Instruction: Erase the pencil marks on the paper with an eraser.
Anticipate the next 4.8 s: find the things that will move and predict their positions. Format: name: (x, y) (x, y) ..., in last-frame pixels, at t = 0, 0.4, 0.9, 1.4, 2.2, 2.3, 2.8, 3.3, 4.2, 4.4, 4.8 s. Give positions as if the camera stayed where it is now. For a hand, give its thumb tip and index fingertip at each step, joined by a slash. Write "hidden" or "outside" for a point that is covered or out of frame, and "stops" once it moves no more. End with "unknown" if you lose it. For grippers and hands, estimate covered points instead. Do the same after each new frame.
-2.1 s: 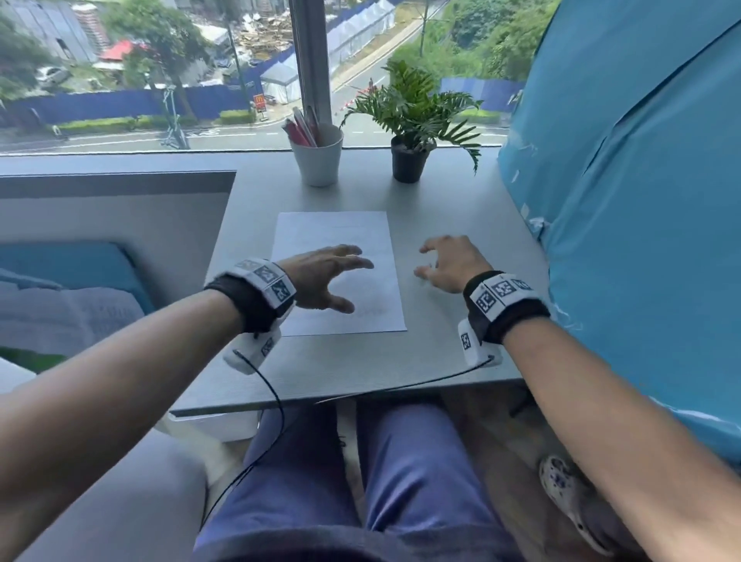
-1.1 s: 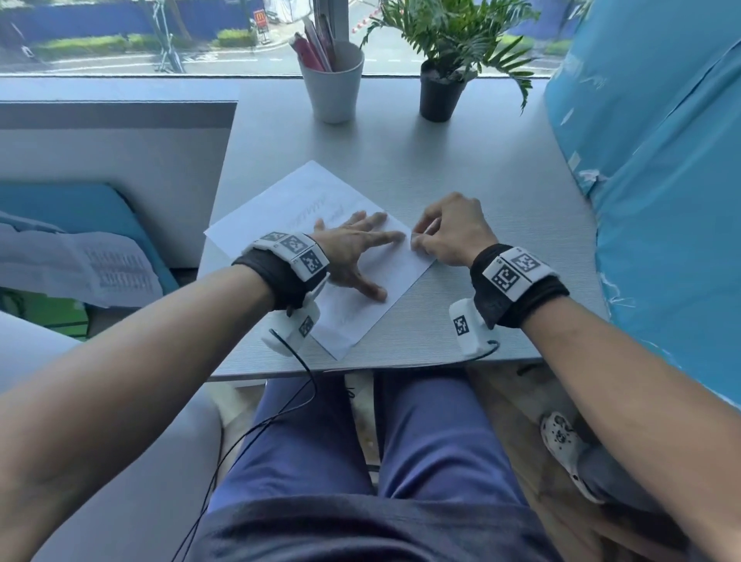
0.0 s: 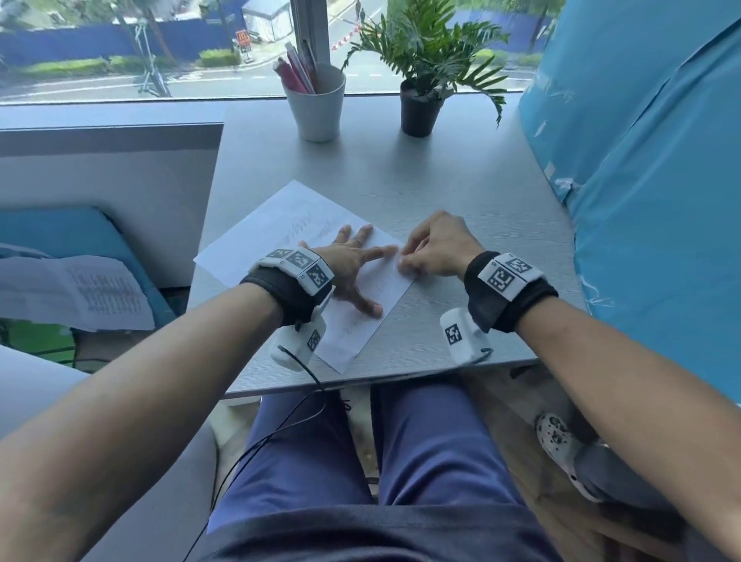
left hand: (381, 318)/(395, 246) (382, 318)/(393, 247) (383, 318)/(391, 244) (382, 323)/(392, 243) (379, 334)/(390, 244) (380, 334)/(389, 244) (383, 334)/(390, 242) (383, 332)/(390, 240) (387, 332)/(390, 238) (390, 325)/(389, 237) (374, 343)/(377, 248)
right hand: (401, 264)/(401, 259) (396, 266)/(394, 261) (398, 258)/(397, 252) (394, 252)/(396, 246) (395, 258)/(397, 253) (376, 287)/(376, 282) (382, 283)/(382, 279) (395, 265)/(396, 260) (386, 284)/(382, 281) (389, 268)/(390, 262) (373, 282)/(375, 279)

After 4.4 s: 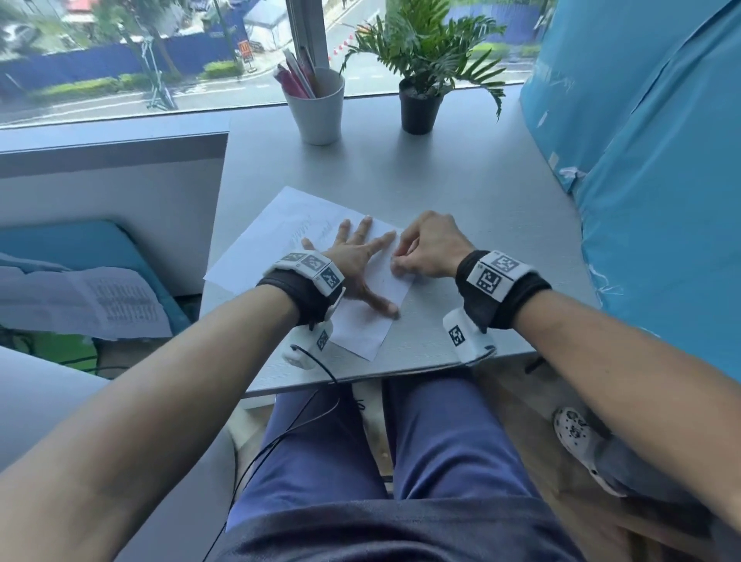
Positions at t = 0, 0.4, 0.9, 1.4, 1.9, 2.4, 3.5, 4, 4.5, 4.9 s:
white paper sheet with pencil marks: (322, 270) (318, 266) (318, 262) (320, 262) (320, 263) (322, 263) (321, 253) stops
small white eraser: hidden hidden hidden hidden hidden (375, 301) (392, 263) (389, 269) stops
left hand: (397, 321)/(394, 235) (382, 340)/(382, 247) (382, 344)/(382, 245) (380, 345)/(382, 245) (380, 350)/(389, 250) (379, 349)/(388, 250) (381, 328)/(378, 250) (377, 316)/(383, 248) stops
right hand: (395, 266)/(395, 260) (379, 280)/(381, 277) (389, 270)/(392, 266) (379, 297)/(383, 294) (396, 261)/(399, 258) (380, 307)/(383, 304) (391, 263)/(396, 263) (386, 272)/(391, 268) (385, 291)/(386, 288) (391, 274)/(393, 272)

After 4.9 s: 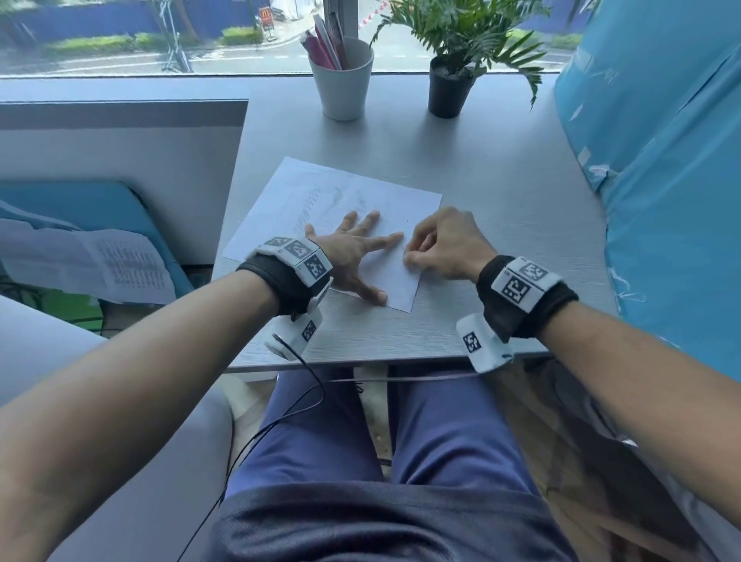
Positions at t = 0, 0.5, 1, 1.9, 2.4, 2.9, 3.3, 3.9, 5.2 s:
white paper sheet with pencil marks: (338, 232) (339, 231) (344, 239) (338, 242) (339, 242) (340, 242) (340, 242) (341, 243) (343, 247)
small white eraser: (408, 256) (416, 240) (420, 242) (378, 256) (384, 243) (391, 236) (396, 231) (403, 222) (383, 246)
left hand: (386, 306)/(401, 235) (391, 313)/(399, 252) (380, 254)/(383, 211) (366, 315)/(386, 217) (367, 314)/(385, 216) (368, 314)/(391, 217) (367, 314)/(383, 211) (365, 313)/(384, 214) (386, 293)/(384, 207)
right hand: (406, 261)/(409, 258) (419, 240)/(418, 238) (424, 245)/(421, 238) (380, 260)/(383, 260) (385, 247)/(387, 246) (375, 261)/(376, 259) (381, 236)/(384, 235) (402, 225)/(405, 222) (384, 246)/(389, 244)

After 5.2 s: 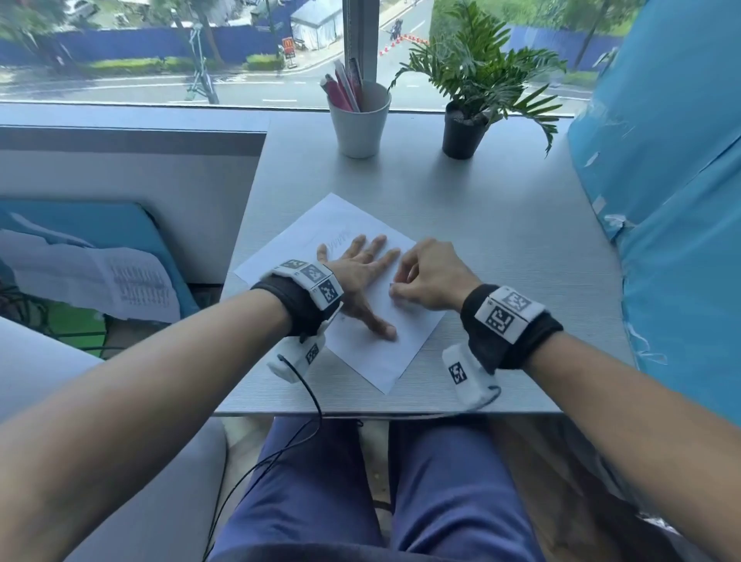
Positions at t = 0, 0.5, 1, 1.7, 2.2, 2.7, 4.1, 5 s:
white paper sheet with pencil marks: (352, 287) (353, 286) (353, 285) (355, 286) (355, 287) (354, 287) (358, 251) (368, 254)
small white eraser: (393, 289) (414, 267) (420, 266) (430, 264) (409, 280) (405, 280) (414, 260) (417, 267)
left hand: (394, 339)/(395, 247) (395, 341)/(403, 250) (395, 342)/(401, 251) (382, 342)/(404, 257) (403, 328)/(409, 249) (403, 329)/(409, 250) (416, 363)/(433, 310) (386, 297)/(378, 233)
right hand: (394, 289)/(399, 287) (413, 269)/(418, 266) (399, 283)/(403, 279) (428, 266)/(435, 265) (410, 280)/(414, 278) (406, 280)/(411, 277) (415, 261)/(414, 256) (417, 273)/(417, 267)

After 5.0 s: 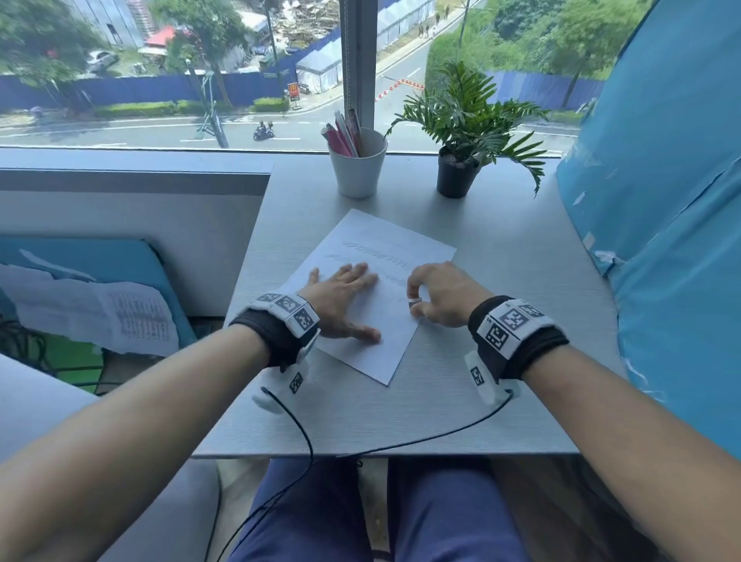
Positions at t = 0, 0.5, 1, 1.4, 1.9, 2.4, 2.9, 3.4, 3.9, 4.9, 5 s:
white paper sheet with pencil marks: (366, 291) (369, 299) (370, 299) (377, 317) (381, 317) (385, 316) (386, 315) (389, 316) (393, 320) stops
small white eraser: (413, 304) (399, 313) (399, 304) (419, 276) (422, 279) (426, 276) (428, 277) (433, 279) (431, 275) (399, 311) (417, 284)
left hand: (383, 334)/(376, 271) (390, 352)/(399, 280) (391, 354)/(404, 281) (393, 337)/(399, 284) (389, 341)/(414, 273) (391, 340)/(417, 272) (398, 336)/(419, 268) (399, 342)/(417, 269) (410, 348)/(414, 277) (404, 355)/(408, 274) (405, 355)/(409, 275)
right hand: (414, 310)/(413, 303) (399, 310)/(402, 311) (402, 304)/(403, 302) (417, 275)/(422, 274) (418, 281)/(421, 282) (423, 280)/(428, 280) (426, 281)/(433, 281) (428, 286)/(434, 284) (428, 278)/(433, 277) (399, 318)/(402, 313) (415, 290)/(420, 287)

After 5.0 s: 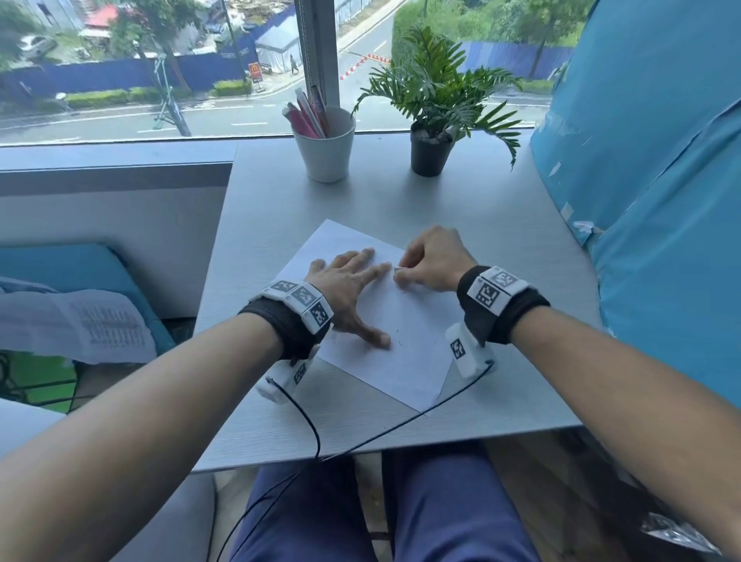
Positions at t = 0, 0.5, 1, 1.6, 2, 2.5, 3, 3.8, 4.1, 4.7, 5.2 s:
small white eraser: (397, 270) (378, 320) (398, 269) (370, 313) (399, 301) (432, 288) (432, 287) (432, 286) (399, 276) (403, 274) (370, 307)
left hand: (390, 345)/(388, 261) (386, 353)/(387, 260) (388, 351)/(388, 261) (384, 355)/(385, 261) (385, 354)/(380, 256) (384, 325)/(377, 260) (407, 384)/(420, 330) (368, 367)/(383, 284) (355, 370)/(365, 277) stops
right hand: (396, 277)/(401, 272) (381, 325)/(383, 322) (395, 275)/(402, 270) (375, 320)/(379, 316) (371, 304)/(374, 302) (431, 295)/(437, 292) (430, 295)/(433, 289) (430, 297)/(434, 292) (401, 281)/(404, 277) (402, 278)/(405, 274) (372, 309)/(377, 307)

